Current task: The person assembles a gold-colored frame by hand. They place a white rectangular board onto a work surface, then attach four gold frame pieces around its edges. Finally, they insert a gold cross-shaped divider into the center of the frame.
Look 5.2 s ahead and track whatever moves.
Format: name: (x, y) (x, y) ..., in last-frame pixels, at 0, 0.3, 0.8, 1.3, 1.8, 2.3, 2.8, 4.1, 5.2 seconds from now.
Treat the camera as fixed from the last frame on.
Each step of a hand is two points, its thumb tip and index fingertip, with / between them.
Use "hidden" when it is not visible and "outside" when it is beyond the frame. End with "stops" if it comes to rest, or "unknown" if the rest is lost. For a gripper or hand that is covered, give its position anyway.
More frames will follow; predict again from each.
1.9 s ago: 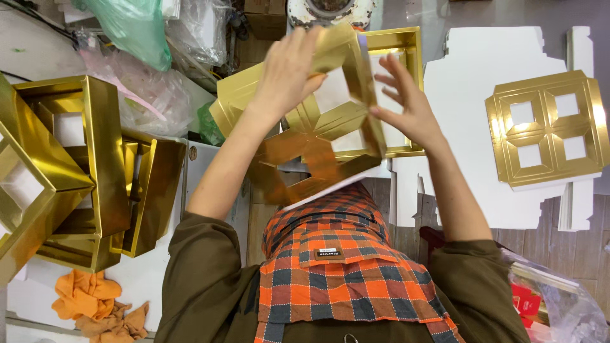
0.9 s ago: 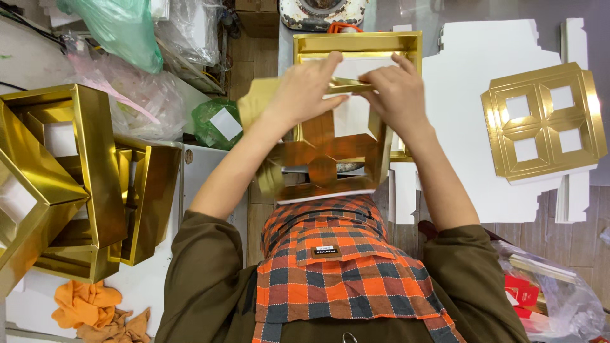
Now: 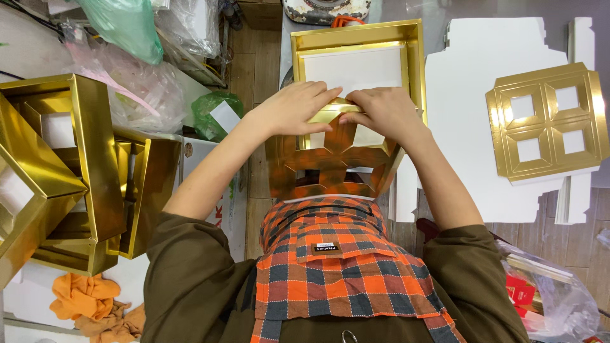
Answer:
gold four-window divider insert: (332, 155) (331, 156) (332, 155) (340, 139) (310, 136) (324, 147) (340, 168) (295, 153) (331, 171)
left hand: (329, 130)/(337, 90) (322, 115)/(322, 104) (327, 98)/(321, 96) (326, 59)/(328, 50) (322, 55)/(314, 40) (341, 107)/(340, 57) (321, 122)/(317, 85) (330, 91)/(328, 87) (316, 130)/(313, 101)
right hand: (341, 121)/(355, 102) (341, 122)/(355, 111) (336, 122)/(352, 104) (346, 85)/(353, 75) (355, 94)/(354, 88) (376, 84)/(386, 73) (363, 118)/(368, 83) (341, 113)/(360, 81) (356, 124)/(363, 106)

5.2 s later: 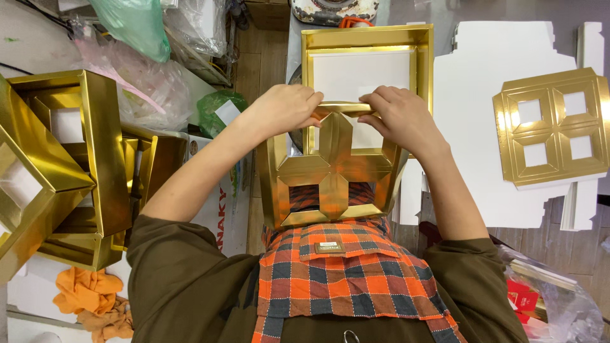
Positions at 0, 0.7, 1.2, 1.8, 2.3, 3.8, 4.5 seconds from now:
gold four-window divider insert: (334, 167) (336, 162) (305, 95) (317, 114) (317, 83) (321, 116) (333, 89)
left hand: (319, 126)/(317, 96) (320, 102)/(328, 81) (349, 105)/(352, 68) (366, 132)/(368, 101) (352, 82)/(334, 40) (359, 126)/(358, 124) (366, 87)/(339, 52)
right hand: (360, 119)/(366, 101) (364, 105)/(379, 101) (368, 106)/(364, 96) (390, 75)/(414, 44) (377, 112)/(398, 94) (384, 90)/(412, 59) (400, 104)/(411, 88)

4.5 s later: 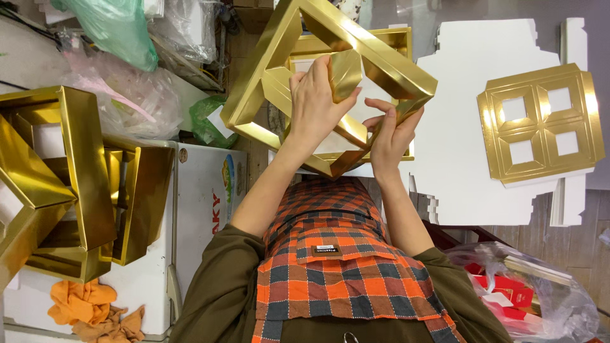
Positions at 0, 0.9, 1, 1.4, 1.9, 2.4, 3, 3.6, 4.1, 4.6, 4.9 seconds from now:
gold four-window divider insert: (326, 93) (361, 116) (362, 121) (360, 120) (361, 119) (350, 119) (352, 124) (376, 126) (365, 107) (355, 120) (355, 114)
left hand: (359, 91)/(331, 57) (336, 136)/(342, 85) (333, 143)/(341, 95) (331, 124)/(328, 111) (337, 131)/(340, 102) (298, 121)/(291, 119) (304, 125)/(300, 94) (320, 123)/(320, 94) (311, 104)/(313, 84) (304, 113)/(307, 93) (304, 106)/(306, 87)
right hand: (394, 107)/(404, 90) (439, 85)/(435, 73) (436, 82)/(431, 71) (432, 79)/(424, 66) (421, 87)/(425, 60) (419, 86)/(412, 79) (407, 89)/(421, 82) (427, 96)/(430, 90) (412, 138)/(438, 101) (368, 213)/(400, 140) (376, 196)/(398, 139)

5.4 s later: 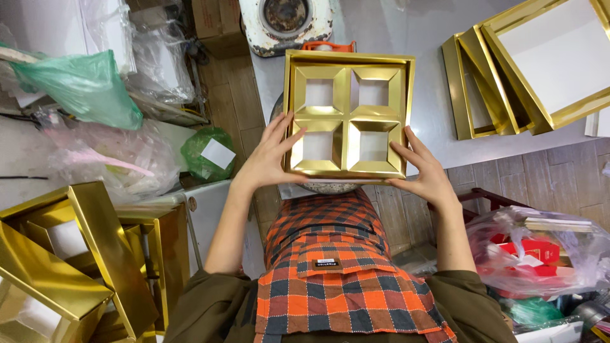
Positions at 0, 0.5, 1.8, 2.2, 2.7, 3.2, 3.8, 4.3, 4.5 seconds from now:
gold four-window divider insert: (346, 118) (343, 117) (335, 120) (330, 120) (331, 120) (324, 122) (336, 120) stops
gold box tray with white base: (348, 115) (345, 114) (335, 115) (330, 115) (333, 116) (330, 117) (340, 115) stops
left hand: (302, 177)/(305, 128) (310, 173)/(305, 144) (324, 187)/(317, 175) (343, 158)/(319, 158) (340, 145)/(322, 154) (268, 94)/(260, 84) (296, 110)/(285, 100) (325, 79)/(321, 73) (326, 75)/(322, 72)
right hand: (389, 182)/(392, 143) (382, 172)/(385, 143) (361, 177)/(359, 167) (355, 187)/(355, 155) (338, 134)/(338, 110) (332, 126)/(335, 106) (313, 74)/(316, 55) (344, 78)/(342, 69) (342, 78)/(340, 67)

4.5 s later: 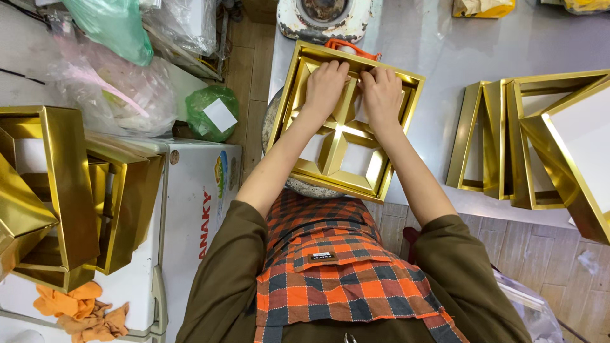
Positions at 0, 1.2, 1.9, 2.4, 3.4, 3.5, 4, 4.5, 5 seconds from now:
gold four-window divider insert: (340, 127) (340, 124) (347, 120) (348, 122) (327, 129) (325, 129) (323, 115) stops
gold box tray with white base: (344, 122) (344, 121) (351, 117) (353, 117) (335, 122) (331, 124) (323, 110) stops
left hand: (346, 77)/(343, 73) (345, 71)/(337, 69) (290, 115)/(277, 96) (291, 138)/(278, 124) (301, 185)/(300, 175) (302, 186)/(300, 175) (341, 125)/(350, 118) (343, 130)/(350, 115) (328, 140)/(316, 144)
right hand: (360, 85)/(362, 74) (361, 81)/(372, 60) (371, 77)/(371, 73) (314, 121)/(315, 108) (334, 194)/(332, 183) (336, 191)/(332, 183) (338, 187)/(341, 169) (372, 137)/(387, 113) (373, 133)/(395, 109)

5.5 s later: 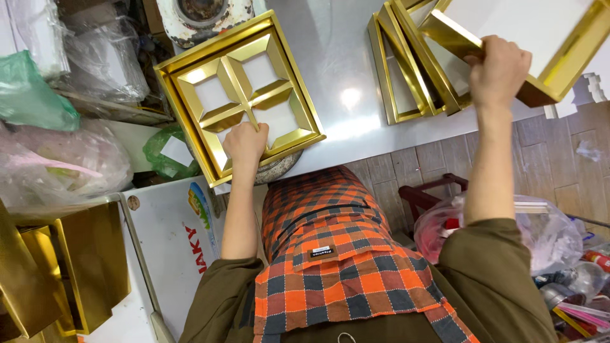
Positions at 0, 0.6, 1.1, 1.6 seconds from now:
gold box lid with white base: (519, 29) (351, 47) (352, 66) (342, 80)
left hand: (262, 124)/(252, 134) (262, 127)/(253, 138) (259, 127)/(250, 138) (236, 127)/(218, 132)
right hand: (472, 62)/(481, 53) (349, 104)/(347, 104) (356, 138)/(350, 126) (330, 109)/(327, 91)

